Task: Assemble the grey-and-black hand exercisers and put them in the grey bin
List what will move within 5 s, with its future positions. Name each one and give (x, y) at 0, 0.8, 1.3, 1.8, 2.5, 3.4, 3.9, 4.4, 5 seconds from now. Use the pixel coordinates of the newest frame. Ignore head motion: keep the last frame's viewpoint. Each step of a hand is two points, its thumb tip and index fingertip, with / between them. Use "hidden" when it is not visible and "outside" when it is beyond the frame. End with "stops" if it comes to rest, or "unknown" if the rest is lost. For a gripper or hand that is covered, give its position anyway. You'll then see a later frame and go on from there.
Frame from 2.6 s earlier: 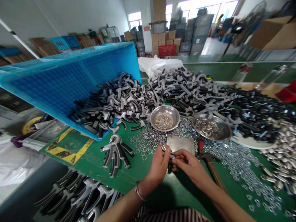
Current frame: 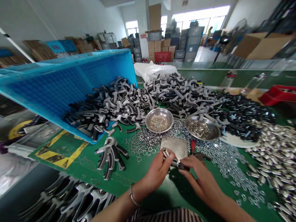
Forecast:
grey-and-black exerciser handle with spring: (173, 162) (166, 162) (168, 169) (168, 162) (171, 162) hidden hidden (170, 151) (172, 150)
wooden-handled claw hammer: (204, 166) (204, 166) (204, 166) (204, 166) (204, 166) (204, 166) (204, 166) (205, 170) (214, 171)
left hand: (172, 155)/(175, 159) (166, 158)/(166, 161) (170, 164)/(168, 166) (166, 155)/(168, 157) (170, 156)/(171, 159) (197, 128)/(198, 132) (200, 127)/(202, 131) (222, 211)/(220, 205) (174, 144)/(173, 146)
right hand: (180, 171)/(178, 166) (170, 168)/(171, 176) (171, 168)/(169, 189) (170, 168)/(173, 175) (174, 166)/(175, 175) unknown

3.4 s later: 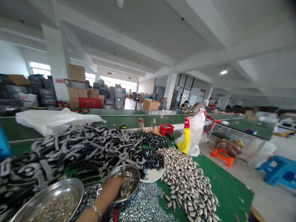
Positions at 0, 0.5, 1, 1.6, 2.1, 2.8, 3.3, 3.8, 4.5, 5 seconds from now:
left hand: (119, 184)/(122, 187) (119, 183)/(122, 186) outside outside outside outside outside/(84, 205) (97, 168)/(100, 167) outside outside

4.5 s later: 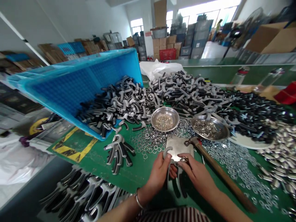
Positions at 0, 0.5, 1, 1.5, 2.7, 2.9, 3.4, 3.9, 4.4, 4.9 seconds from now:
grey-and-black exerciser handle with spring: (179, 170) (182, 173) (181, 169) (184, 177) (185, 156) (185, 153) (181, 155) (180, 155) (181, 156) (181, 157)
grey-and-black hooked exerciser handle: (167, 160) (169, 166) (172, 161) (180, 172) (178, 150) (178, 146) (174, 146) (177, 142) (177, 145) (178, 148)
wooden-handled claw hammer: (214, 165) (214, 165) (214, 165) (214, 165) (214, 165) (214, 165) (212, 163) (211, 161) (209, 160) (210, 165)
left hand: (171, 155)/(171, 158) (173, 162)/(174, 166) (176, 160)/(176, 161) (189, 191)/(178, 166) (205, 123)/(207, 123) (192, 126)/(191, 125) (174, 144)/(172, 145) (180, 145)/(179, 147) (182, 148)/(180, 148) (180, 159)/(182, 151)
right hand: (180, 161)/(179, 158) (179, 163)/(182, 169) (181, 162)/(182, 166) (182, 169)/(178, 166) (214, 126)/(210, 123) (212, 131)/(208, 130) (190, 142)/(189, 145) (188, 144)/(185, 145) (202, 152)/(205, 156) (203, 154)/(201, 159)

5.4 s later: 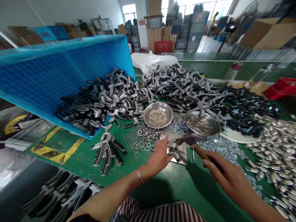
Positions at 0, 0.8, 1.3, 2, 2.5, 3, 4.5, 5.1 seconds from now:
grey-and-black exerciser handle with spring: (174, 154) (166, 148) stops
grey-and-black hooked exerciser handle: (169, 146) (174, 151) (174, 150) (174, 155) stops
wooden-handled claw hammer: (208, 158) (224, 167) stops
red-handled screwdriver: (193, 143) (192, 142) (191, 132) (173, 137) (186, 140) hidden (194, 142) (194, 142)
left hand: (172, 156)/(170, 138) (169, 152)/(168, 143) (168, 152)/(167, 142) (168, 152)/(167, 143) (168, 152)/(167, 140) (151, 120)/(151, 121) (170, 145)/(168, 144) (164, 152)/(170, 145)
right hand: (203, 164)/(198, 155) (193, 146)/(196, 148) (185, 134)/(186, 136) (169, 138)/(171, 139) (185, 142)/(187, 143) (159, 122)/(161, 122) (184, 155)/(184, 157) (171, 145)/(170, 147)

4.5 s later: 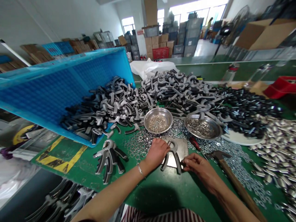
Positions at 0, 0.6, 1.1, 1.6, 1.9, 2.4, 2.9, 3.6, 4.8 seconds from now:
wooden-handled claw hammer: (231, 176) (231, 176) (231, 176) (231, 176) (231, 176) (230, 172) (201, 160) (202, 168) (206, 166)
left hand: (170, 150)/(169, 149) (165, 157)/(171, 149) (151, 127)/(154, 127) (150, 125)/(152, 126) (152, 125)/(153, 126) (161, 147)/(162, 148) (159, 140)/(159, 141) (171, 138)/(172, 140) (172, 139)/(173, 141)
right hand: (185, 160)/(185, 161) (172, 150)/(171, 151) (175, 153)/(169, 151) (183, 159)/(170, 150) (183, 159)/(170, 150) (232, 185)/(236, 180) (192, 163)/(193, 166) (197, 166)/(198, 176) (199, 165)/(202, 173)

